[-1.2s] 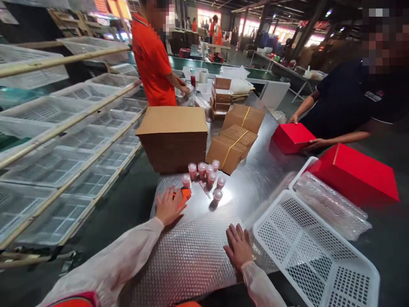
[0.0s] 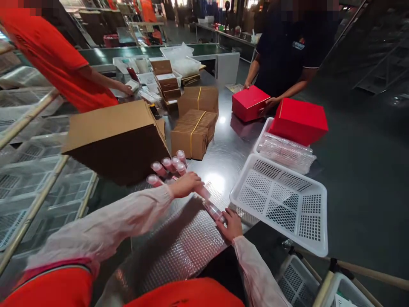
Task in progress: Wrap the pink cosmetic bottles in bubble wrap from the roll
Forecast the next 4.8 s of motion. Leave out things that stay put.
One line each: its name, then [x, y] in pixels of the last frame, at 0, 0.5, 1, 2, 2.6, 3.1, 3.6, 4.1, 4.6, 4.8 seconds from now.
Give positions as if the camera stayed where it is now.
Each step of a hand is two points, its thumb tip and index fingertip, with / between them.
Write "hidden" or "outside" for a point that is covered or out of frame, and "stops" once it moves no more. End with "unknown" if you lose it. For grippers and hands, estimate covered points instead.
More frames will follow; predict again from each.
bubble wrap sheet: [182, 243] [182, 243] [192, 241] [173, 243] [166, 247] [174, 247] [175, 246] [159, 252] [149, 262] [149, 264]
pink cosmetic bottle: [214, 212] [218, 216] [215, 215] [209, 219] [207, 218] hidden hidden hidden hidden hidden
pink cosmetic bottle: [201, 190] [210, 224] [209, 222] [207, 224] [209, 224] [207, 223] hidden hidden hidden hidden
left hand: [198, 190]/[202, 189] [204, 228]/[214, 209] [218, 198]/[224, 196] [206, 216]/[214, 212] [204, 221]/[215, 207] unknown
right hand: [218, 222]/[221, 213] [221, 227]/[221, 214] [214, 219]/[219, 208] [210, 226]/[212, 216] [210, 225]/[214, 210] [207, 229]/[211, 218] [207, 226]/[212, 218] [208, 227]/[215, 215] [207, 231]/[211, 218] [198, 233]/[204, 223]

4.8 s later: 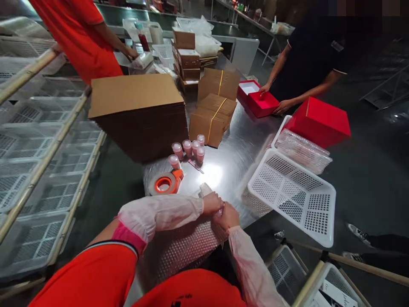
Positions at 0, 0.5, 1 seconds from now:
left hand: [218, 206]/[217, 206] [207, 217]/[218, 206] [210, 212]/[215, 210]
right hand: [214, 217]/[219, 208] [208, 223]/[218, 206] [206, 226]/[219, 213]

